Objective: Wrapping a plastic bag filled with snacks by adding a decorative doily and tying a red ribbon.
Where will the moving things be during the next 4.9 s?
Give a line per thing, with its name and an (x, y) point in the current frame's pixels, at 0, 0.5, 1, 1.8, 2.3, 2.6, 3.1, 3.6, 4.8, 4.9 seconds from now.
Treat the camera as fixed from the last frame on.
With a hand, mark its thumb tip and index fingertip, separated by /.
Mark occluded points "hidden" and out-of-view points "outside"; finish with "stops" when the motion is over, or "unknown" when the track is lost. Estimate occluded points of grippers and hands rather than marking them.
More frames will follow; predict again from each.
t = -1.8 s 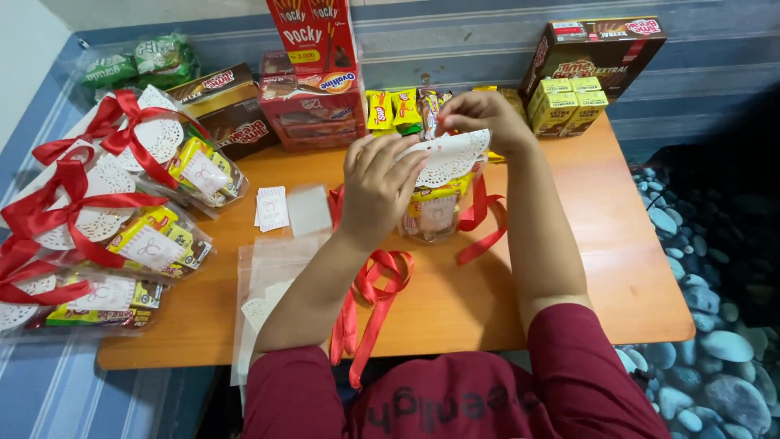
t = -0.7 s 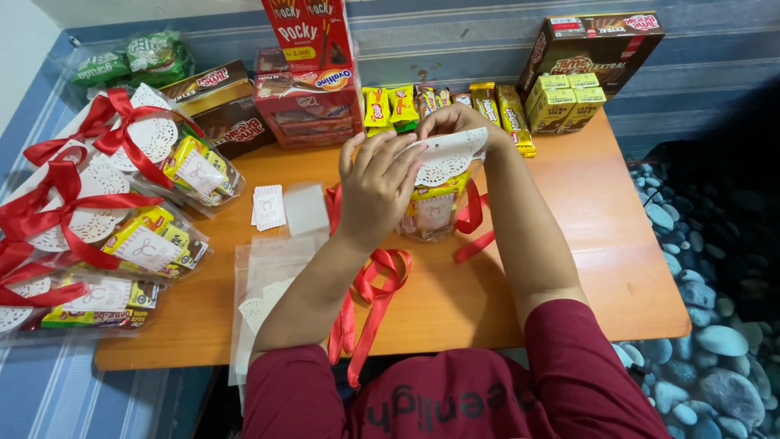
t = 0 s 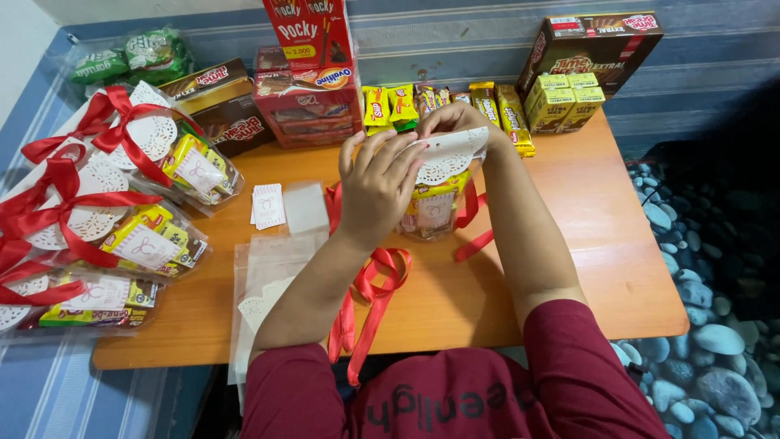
clear snack bag with white doily: (439, 183) (435, 187) (438, 189) (429, 194) (441, 191) (440, 192) (440, 195) (440, 213) stops
red satin ribbon: (469, 212) (469, 210) (470, 209) (493, 210) (492, 200) (416, 192) (412, 210) (419, 183) (499, 121) (501, 129)
left hand: (420, 156)/(424, 142) (425, 154)/(422, 150) (427, 154)/(426, 152) (424, 153)/(417, 153) (421, 191)/(418, 188) (382, 257)/(381, 258) (379, 296)/(376, 291) (392, 278)/(408, 246) (411, 228)/(416, 212) (413, 218)/(415, 209)
right hand: (427, 146)/(423, 141) (428, 150)/(423, 146) (428, 156)/(424, 154) (452, 151)/(456, 141) (450, 147)/(455, 141) (451, 146)/(454, 140) (450, 150)/(453, 140) (476, 213)/(480, 205) (528, 113)/(528, 108) (522, 139)/(522, 121)

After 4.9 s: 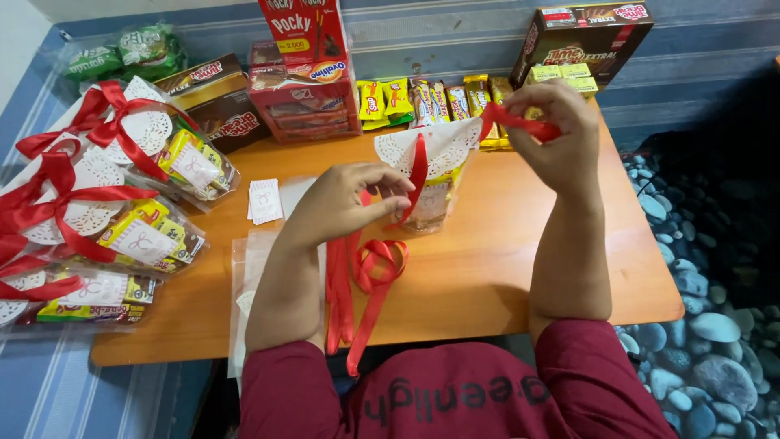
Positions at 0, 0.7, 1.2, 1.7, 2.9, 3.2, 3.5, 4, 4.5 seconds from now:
clear snack bag with white doily: (429, 177) (429, 177) (429, 177) (429, 177) (429, 177) (429, 177) (429, 177) (429, 177) (452, 160)
red satin ribbon: (494, 115) (444, 177) (426, 175) (420, 171) (420, 167) (419, 168) (422, 159) (487, 120) (467, 111)
left hand: (408, 204)/(410, 195) (439, 185)/(435, 164) (427, 174)/(422, 164) (425, 169)/(418, 160) (426, 174)/(418, 164) (418, 168)/(411, 161) (426, 180)/(425, 162) (428, 155)/(424, 132) (421, 150)/(425, 137)
right hand: (515, 125)/(515, 105) (440, 177)/(444, 166) (433, 175)/(439, 170) (426, 167)/(431, 164) (423, 166)/(426, 162) (426, 158)/(421, 162) (425, 161)/(426, 154) (517, 85)/(523, 80) (511, 46)/(513, 43)

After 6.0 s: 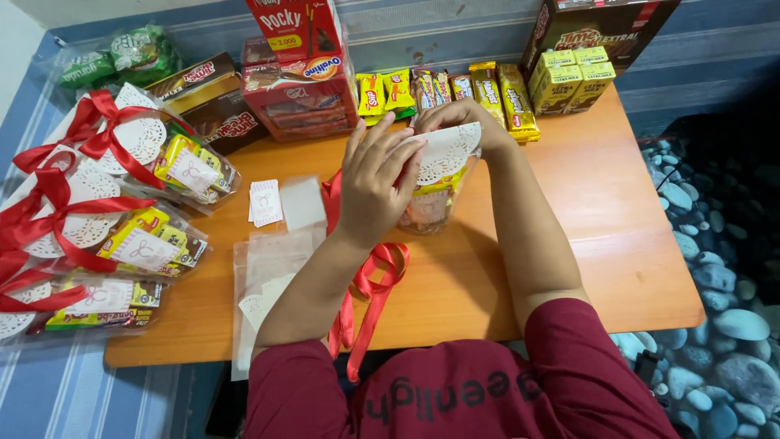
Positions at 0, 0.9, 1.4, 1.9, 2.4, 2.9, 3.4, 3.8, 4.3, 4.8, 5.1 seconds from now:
clear snack bag with white doily: (435, 178) (436, 177) (436, 178) (436, 179) (432, 183) (431, 188) (426, 179) (418, 183) (420, 194) stops
red satin ribbon: (412, 124) (423, 143) (424, 143) (424, 144) (426, 151) (428, 159) (431, 170) (423, 171) (424, 163) (425, 167) (422, 171)
left hand: (418, 152)/(422, 141) (418, 151)/(422, 139) (419, 151)/(423, 140) (419, 152)/(423, 142) (428, 151)/(423, 146) (429, 156)/(426, 148) (454, 288)/(449, 282) (414, 241)/(416, 232) (401, 188)/(392, 187) (412, 212)/(406, 216) (411, 206)/(400, 201)
right hand: (432, 147)/(424, 143) (435, 145)/(421, 139) (431, 149)/(419, 141) (441, 150)/(426, 144) (434, 142)/(425, 145) (457, 151)/(457, 138) (451, 132)/(463, 127) (460, 124)/(478, 97) (433, 171)/(450, 164) (454, 173)/(460, 170) (453, 190)/(458, 181)

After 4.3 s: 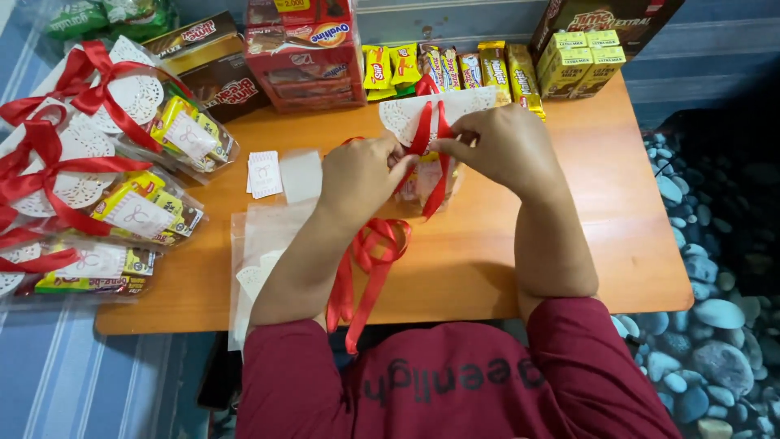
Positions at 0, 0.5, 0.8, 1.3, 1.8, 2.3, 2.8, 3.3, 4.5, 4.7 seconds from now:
left hand: (407, 161)/(397, 160) (420, 184)/(413, 188) (419, 178)/(408, 173) (417, 191)/(410, 185) (414, 201)/(411, 195) (426, 152)/(418, 132) (426, 147)/(421, 144) (425, 167)/(420, 165) (413, 160)/(410, 120) (405, 157)/(397, 152)
right hand: (441, 145)/(458, 139) (463, 147)/(469, 144) (461, 164)/(467, 155) (463, 186)/(470, 172) (467, 195)/(470, 182) (450, 137)/(452, 131) (450, 131)/(450, 125) (464, 140)/(468, 134) (452, 127)/(449, 131) (447, 128)/(437, 135)

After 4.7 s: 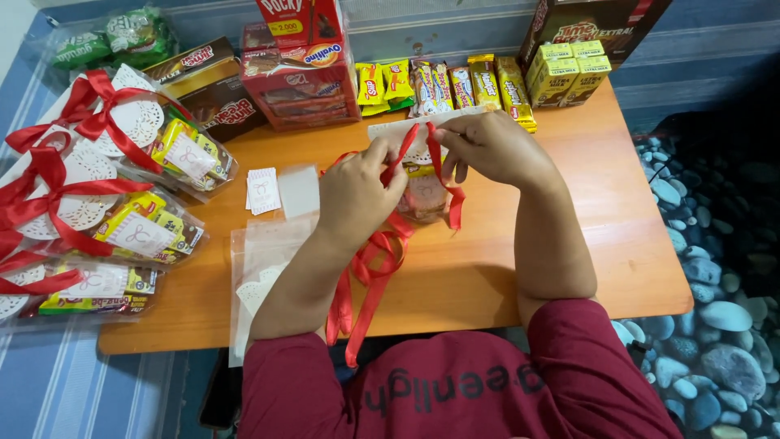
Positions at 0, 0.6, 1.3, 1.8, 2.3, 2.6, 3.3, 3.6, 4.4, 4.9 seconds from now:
red satin ribbon: (422, 141) (419, 146) (420, 146) (423, 149) (430, 148) (424, 150) (420, 155) (423, 159) (415, 154) (412, 161)
left hand: (398, 170)/(389, 164) (424, 182)/(414, 173) (405, 182)/(399, 149) (401, 194)/(406, 178) (422, 176)/(406, 164) (431, 169)/(408, 153) (414, 166)/(425, 155) (423, 167)/(425, 156) (424, 169)/(421, 158) (425, 166)/(413, 135)
right hand: (437, 140)/(427, 147) (433, 153)/(429, 147) (444, 167)/(455, 156) (463, 188)/(467, 173) (447, 183)/(441, 173) (434, 178)/(438, 163) (447, 182)/(452, 175) (445, 177)/(448, 169) (432, 154)/(423, 140) (439, 176)/(414, 155)

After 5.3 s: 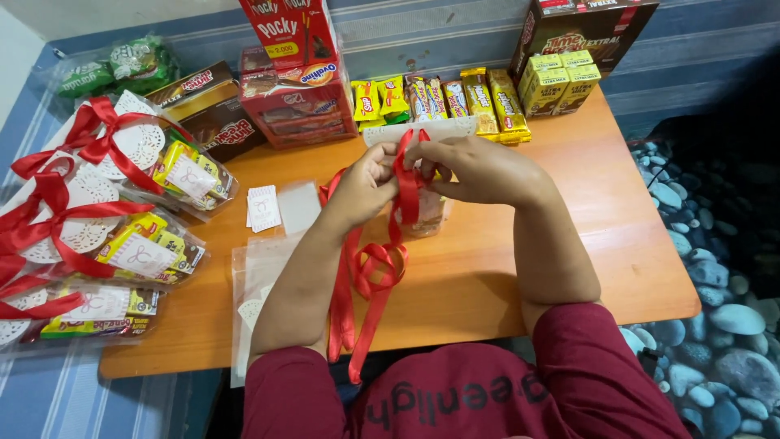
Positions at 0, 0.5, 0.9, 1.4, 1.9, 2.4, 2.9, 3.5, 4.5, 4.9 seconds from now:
red satin ribbon: (408, 178) (413, 178) (406, 172) (417, 162) (420, 146) (419, 142) (417, 138) (418, 136) (419, 148) (421, 152)
left hand: (413, 176)/(414, 150) (421, 171)/(420, 161) (417, 179)/(420, 178) (391, 181)/(397, 151) (374, 163)/(373, 154) (362, 157)/(358, 157) (350, 153)/(347, 153) (346, 153)/(342, 155) (403, 166)/(394, 165) (409, 179)/(403, 174)
right hand: (432, 184)/(415, 166) (431, 166)/(422, 159) (431, 166)/(428, 153) (468, 159)/(456, 128) (510, 132)/(498, 106) (543, 108)/(547, 101) (565, 104)/(561, 90) (563, 105)/(559, 94) (438, 164)/(448, 156) (449, 165)/(458, 148)

